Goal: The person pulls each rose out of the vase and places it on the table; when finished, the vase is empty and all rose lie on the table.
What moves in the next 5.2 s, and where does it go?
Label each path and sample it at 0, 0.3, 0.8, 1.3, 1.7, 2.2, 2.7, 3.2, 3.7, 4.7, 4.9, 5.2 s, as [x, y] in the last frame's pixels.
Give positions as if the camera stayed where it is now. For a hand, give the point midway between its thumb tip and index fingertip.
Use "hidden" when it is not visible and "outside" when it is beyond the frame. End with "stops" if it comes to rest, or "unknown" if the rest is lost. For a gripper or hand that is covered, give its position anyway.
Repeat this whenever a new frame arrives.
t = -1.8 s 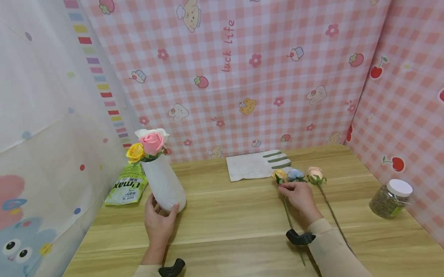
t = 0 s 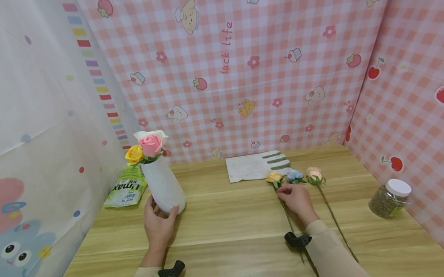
pink rose: [151, 145] [151, 145] [151, 145] [151, 145] [151, 145] [151, 145] [149, 147] [159, 136] [158, 130] [188, 121] [195, 120] [202, 114]
right hand: [275, 190] [275, 190] [277, 182] [245, 175] [183, 166] [155, 156] [152, 159] [157, 148] [155, 144] [175, 134] [179, 133] [187, 125]

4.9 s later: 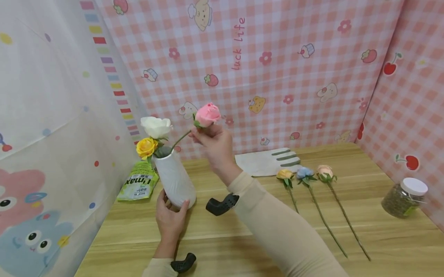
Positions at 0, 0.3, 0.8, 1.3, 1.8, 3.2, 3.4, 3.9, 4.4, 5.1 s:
pink rose: [207, 116] [215, 111] [237, 101] [268, 107] [300, 131] [267, 161] [266, 166] [267, 175] stops
right hand: [192, 129] [200, 122] [218, 112] [245, 114] [275, 136] [262, 180] [263, 186] [264, 194] stops

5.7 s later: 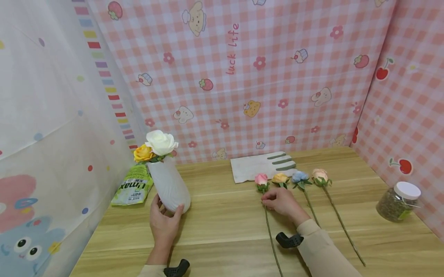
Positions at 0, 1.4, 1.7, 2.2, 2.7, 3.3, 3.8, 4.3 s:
white rose: [161, 143] [161, 143] [161, 143] [161, 143] [158, 144] [160, 133] [160, 136] [174, 127]
right hand: [259, 198] [238, 166] [199, 157] [163, 155] [159, 154] [158, 147] [158, 156] [161, 148]

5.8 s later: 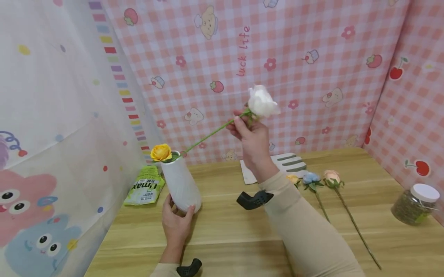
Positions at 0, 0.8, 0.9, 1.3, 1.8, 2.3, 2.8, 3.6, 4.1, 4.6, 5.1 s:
white rose: [262, 103] [279, 156] [273, 161] [257, 175] [254, 179] [254, 183] [254, 184] [250, 186] [240, 189] [239, 190] [252, 185]
right hand: [232, 117] [270, 175] [266, 179] [251, 196] [252, 199] [251, 202] [251, 204] [251, 203] [247, 206] [247, 212] [248, 207]

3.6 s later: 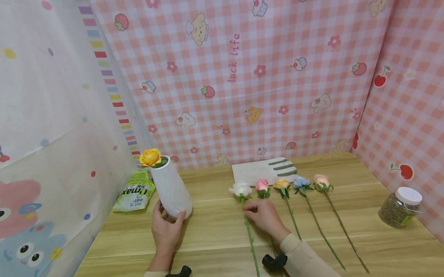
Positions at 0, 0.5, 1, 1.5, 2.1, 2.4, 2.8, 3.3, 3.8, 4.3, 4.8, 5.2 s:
white rose: [241, 190] [231, 194] [230, 195] [243, 189] [241, 191] stops
bright yellow rose: [151, 158] [151, 158] [151, 158] [151, 158] [151, 158] [151, 158] [151, 158] [151, 158] [145, 157] [152, 155] [162, 148] [165, 146]
right hand: [242, 207] [238, 210] [238, 216] [239, 211] [240, 215] [240, 211] [218, 190] [165, 164] [152, 162] [156, 160] [163, 162] [164, 160]

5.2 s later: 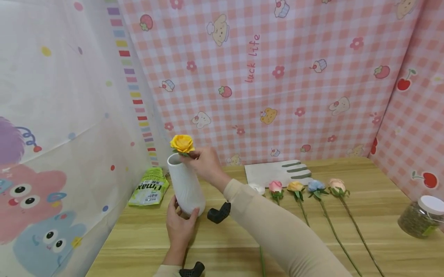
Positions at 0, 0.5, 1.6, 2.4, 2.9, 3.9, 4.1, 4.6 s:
bright yellow rose: [182, 144] [194, 135] [270, 118] [256, 169] [235, 184] [233, 192] [234, 191] [238, 191]
right hand: [182, 157] [188, 146] [247, 124] [255, 180] [234, 199] [233, 208] stops

